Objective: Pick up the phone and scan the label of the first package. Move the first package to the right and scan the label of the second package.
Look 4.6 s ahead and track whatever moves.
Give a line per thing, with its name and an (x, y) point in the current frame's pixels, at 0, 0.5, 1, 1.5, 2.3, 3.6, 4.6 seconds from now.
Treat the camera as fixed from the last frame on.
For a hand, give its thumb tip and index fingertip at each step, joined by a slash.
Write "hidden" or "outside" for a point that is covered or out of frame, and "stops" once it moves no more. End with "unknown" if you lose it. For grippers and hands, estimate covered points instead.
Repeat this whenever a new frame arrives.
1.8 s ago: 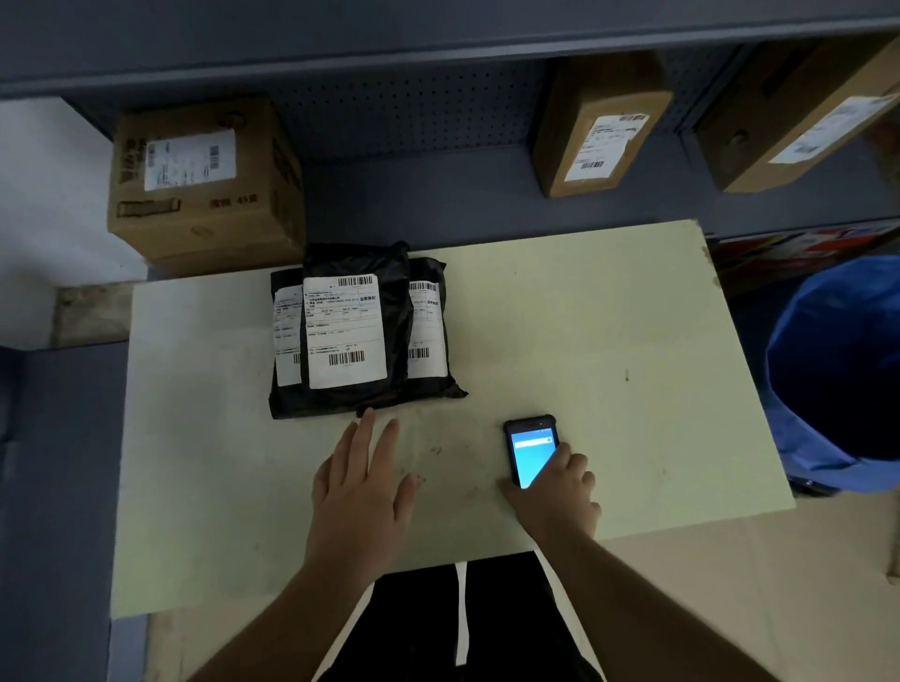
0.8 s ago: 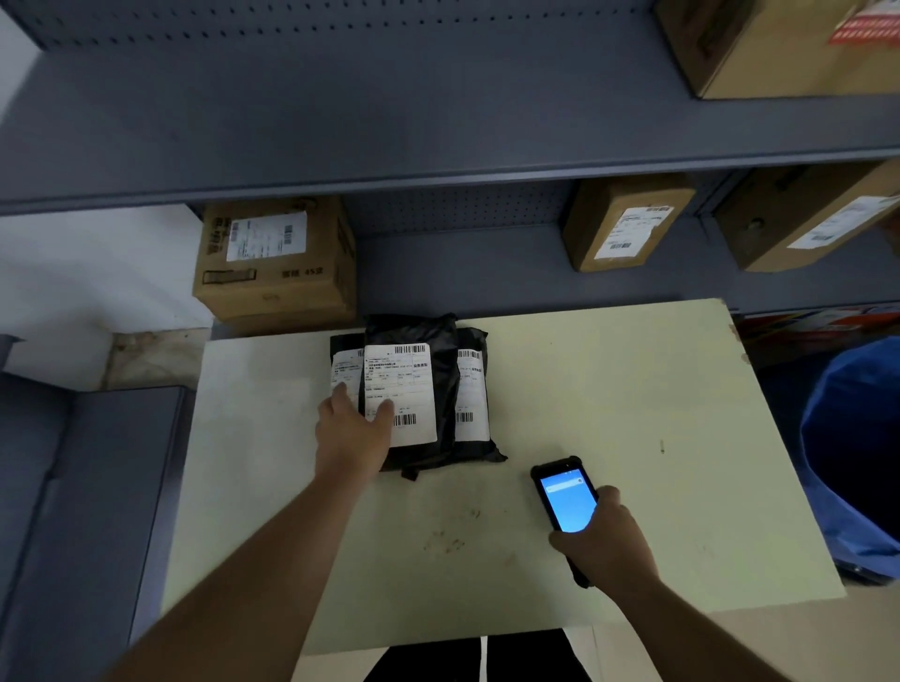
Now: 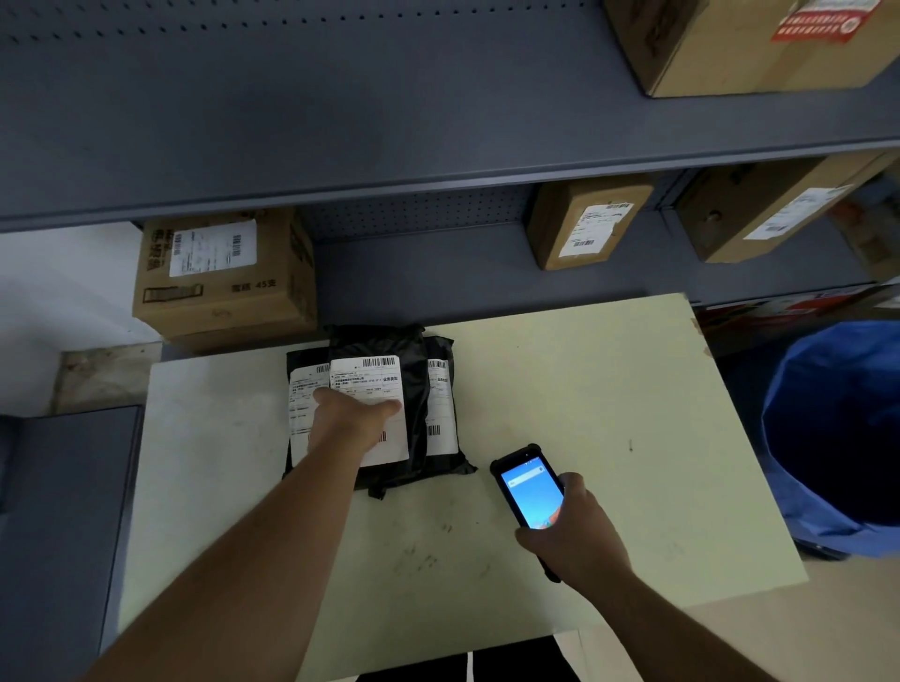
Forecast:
black smartphone: (536, 501) (552, 490) (484, 500) (464, 523) (488, 538) (686, 475) (648, 467)
black mailer package with white label: (377, 408) (393, 407) (379, 365) (363, 363) (372, 376) (574, 391) (603, 378)
left hand: (396, 404)/(335, 399) (392, 400)/(382, 398) (376, 361)/(356, 346) (359, 364)/(331, 342) (368, 373)/(344, 353) (571, 379)/(567, 387) (537, 380)/(525, 367)
right hand: (523, 540)/(548, 492) (542, 525)/(566, 480) (473, 535)/(503, 484) (442, 555)/(490, 511) (468, 573)/(506, 523) (665, 496)/(688, 470) (631, 494)/(654, 466)

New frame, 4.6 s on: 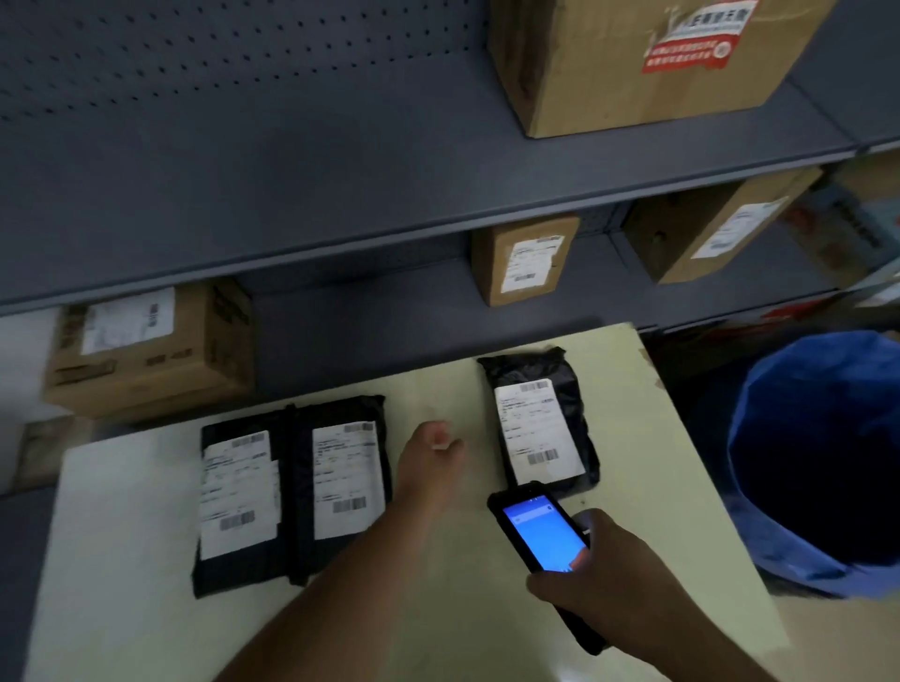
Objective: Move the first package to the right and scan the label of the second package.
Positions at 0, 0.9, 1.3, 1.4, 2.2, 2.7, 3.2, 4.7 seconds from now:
black smartphone: (551, 553) (464, 567) (490, 565) (493, 562) (453, 580) (345, 601) (303, 606) (320, 602)
black mailer package with white label: (345, 481) (360, 480) (376, 479) (382, 479) (351, 485) (236, 442) (201, 443) (221, 445)
left hand: (458, 440)/(449, 424) (378, 461)/(310, 458) (412, 465)/(348, 462) (418, 466)/(347, 456) (362, 470)/(336, 452) (252, 437)/(222, 409) (216, 439)/(186, 408) (226, 443)/(194, 413)
right hand: (535, 586)/(565, 546) (445, 600)/(480, 559) (468, 598)/(501, 562) (474, 598)/(506, 559) (432, 626)/(475, 585) (313, 655)/(379, 590) (265, 657)/(340, 594) (295, 660)/(355, 587)

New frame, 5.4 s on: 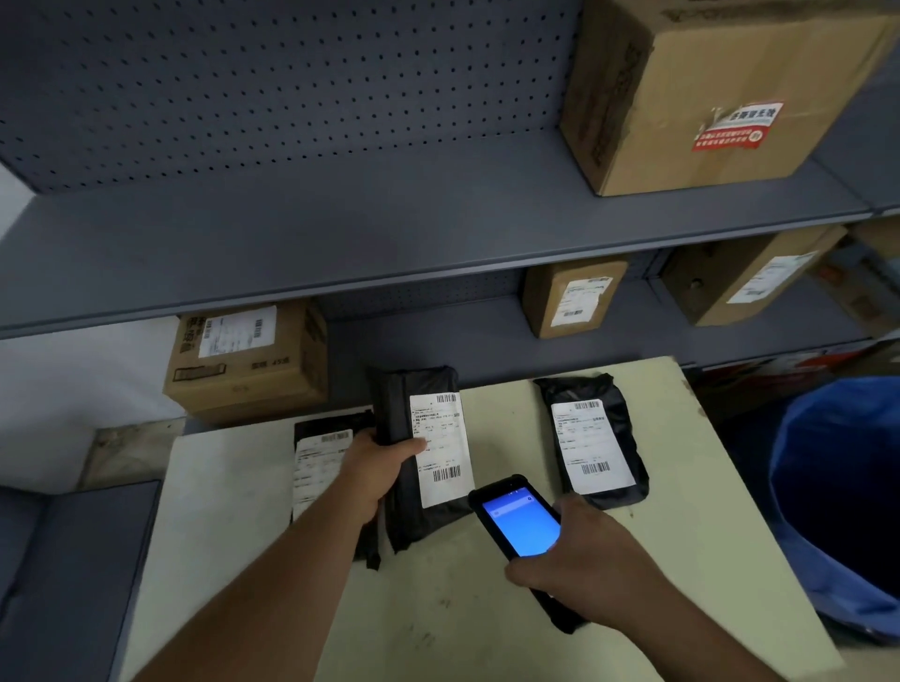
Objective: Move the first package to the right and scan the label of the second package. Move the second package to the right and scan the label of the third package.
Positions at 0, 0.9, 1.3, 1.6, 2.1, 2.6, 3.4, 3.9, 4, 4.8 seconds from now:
black smartphone: (530, 537) (615, 520) (605, 518) (552, 513) (450, 524) (416, 526) (449, 529) (495, 535) (498, 535) (405, 559)
black mailer package with white label: (426, 453) (517, 451) stops
black mailer package with white label: (325, 472) (325, 472) (325, 472) (325, 472) (325, 472) (334, 485) (364, 478) (401, 473) (401, 477) (314, 442)
left hand: (429, 442)/(410, 431) (509, 441)/(500, 447) (507, 440)/(505, 447) (468, 428)/(443, 431) (322, 454)/(308, 453) (345, 465)/(302, 483) (381, 466)/(338, 470) (409, 466)/(373, 462) (407, 466)/(386, 469) (320, 445)/(299, 420)
right hand: (515, 571)/(551, 543) (604, 544)/(631, 514) (595, 544)/(620, 516) (540, 542)/(568, 512) (434, 555)/(467, 516) (399, 555)/(436, 524) (433, 557)/(466, 522) (481, 564)/(513, 528) (482, 564)/(515, 526) (388, 598)/(433, 552)

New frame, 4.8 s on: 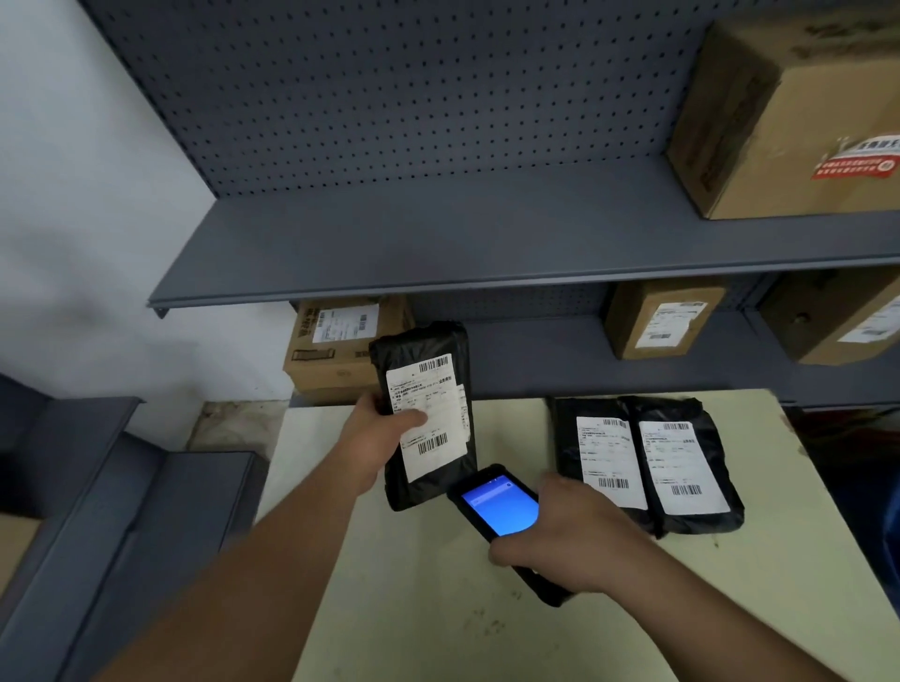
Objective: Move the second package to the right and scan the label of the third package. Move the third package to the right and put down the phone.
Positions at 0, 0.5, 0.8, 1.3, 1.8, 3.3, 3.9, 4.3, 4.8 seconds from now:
black smartphone: (509, 520) (482, 543) (480, 549) (508, 551) (590, 543) (749, 536) (682, 537) (601, 543) (588, 589)
black mailer package with white label: (426, 415) (410, 429) (405, 434) (424, 440) (497, 439) (660, 448) stops
left hand: (425, 420)/(406, 398) (409, 433)/(391, 409) (404, 437)/(389, 415) (422, 441)/(405, 420) (496, 435)/(480, 421) (654, 438)/(647, 442) (584, 446)/(567, 437) (508, 465)/(496, 446) (454, 501)/(446, 482)
right hand: (495, 549)/(533, 519) (465, 574)/(509, 540) (463, 585)/(505, 548) (491, 586)/(530, 550) (577, 573)/(610, 544) (741, 554)/(766, 536) (677, 565)/(709, 549) (592, 576)/(621, 549) (565, 611)/(608, 584)

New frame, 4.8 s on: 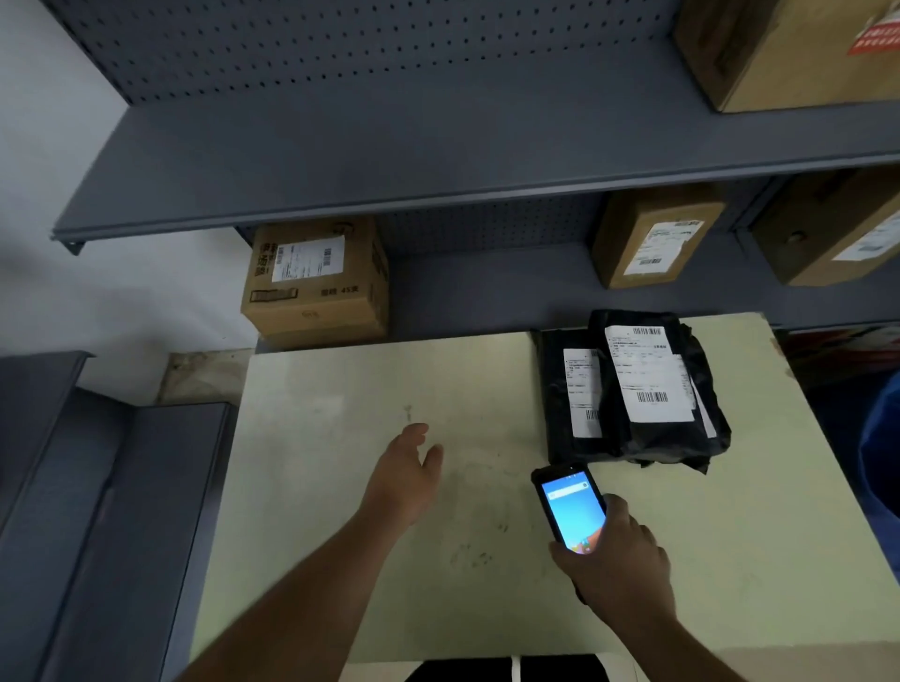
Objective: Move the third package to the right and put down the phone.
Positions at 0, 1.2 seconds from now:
black smartphone: (577, 522) (597, 555)
left hand: (436, 443)/(427, 424) (440, 497)/(428, 478)
right hand: (554, 545)/(597, 516) (572, 576)/(623, 558)

